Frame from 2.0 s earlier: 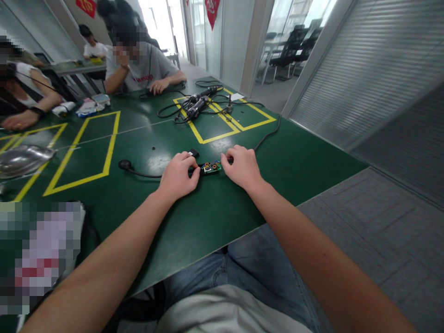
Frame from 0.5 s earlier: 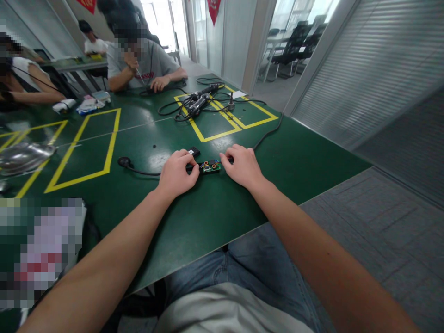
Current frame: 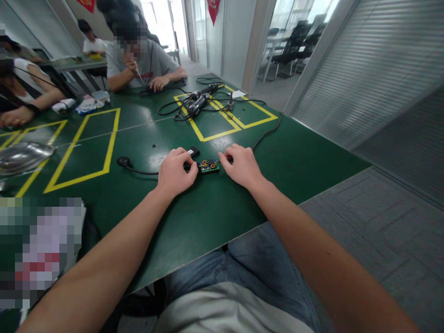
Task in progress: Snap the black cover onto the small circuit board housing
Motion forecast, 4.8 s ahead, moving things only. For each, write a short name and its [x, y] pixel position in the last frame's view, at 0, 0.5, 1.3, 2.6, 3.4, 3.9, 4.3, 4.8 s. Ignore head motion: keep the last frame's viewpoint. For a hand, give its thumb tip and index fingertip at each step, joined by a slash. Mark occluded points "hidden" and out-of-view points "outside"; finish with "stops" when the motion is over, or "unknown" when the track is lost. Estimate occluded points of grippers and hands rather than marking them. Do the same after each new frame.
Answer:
black plastic cover with white label: [192, 153] [192, 153] [192, 153] [192, 153] [192, 153] [191, 155] [208, 166] [209, 165]
left hand: [193, 163]/[191, 169] [192, 162]/[191, 169] [191, 164]/[189, 169] [195, 169]/[195, 172] [196, 170]/[197, 172] [189, 160]/[190, 153] [202, 170]/[210, 164] [205, 174]/[208, 163]

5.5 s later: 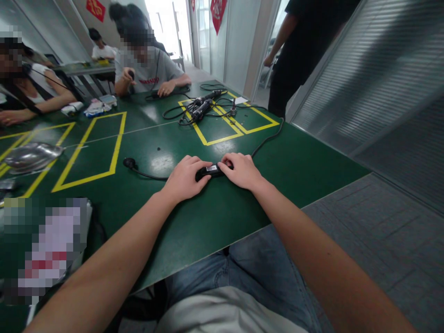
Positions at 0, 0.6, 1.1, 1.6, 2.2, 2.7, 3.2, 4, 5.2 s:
black plastic cover with white label: [212, 168] [213, 168] [212, 168] [212, 167] [192, 157] [192, 157] [192, 157] [197, 157] [211, 169]
left hand: [208, 176]/[212, 166] [208, 176]/[211, 167] [208, 176]/[212, 166] [207, 174]/[211, 166] [190, 161]/[190, 159] [201, 166]/[195, 176] [199, 166]/[194, 176] [194, 162]/[195, 153] [210, 176]/[213, 166]
right hand: [218, 164]/[221, 168] [212, 173]/[216, 167] [212, 176]/[215, 167] [212, 177]/[216, 167] [221, 161]/[228, 171] [217, 162]/[227, 170] stops

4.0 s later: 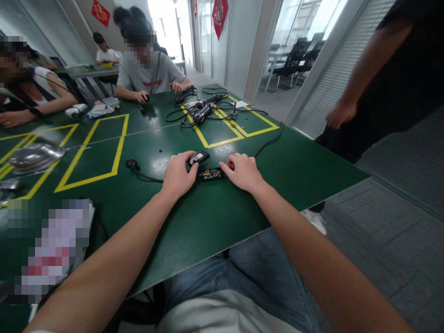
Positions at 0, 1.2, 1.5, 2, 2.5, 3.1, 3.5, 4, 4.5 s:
black plastic cover with white label: [198, 159] [212, 172] [203, 160] [197, 160] [197, 160] [197, 160] [196, 160] [200, 158] [210, 172]
left hand: [195, 164]/[196, 155] [211, 178]/[214, 169] [199, 165]/[200, 156] [200, 167]/[196, 178] [199, 165]/[195, 173] [201, 167]/[198, 171] [201, 166]/[199, 159] [197, 165]/[201, 156] [208, 179]/[215, 172]

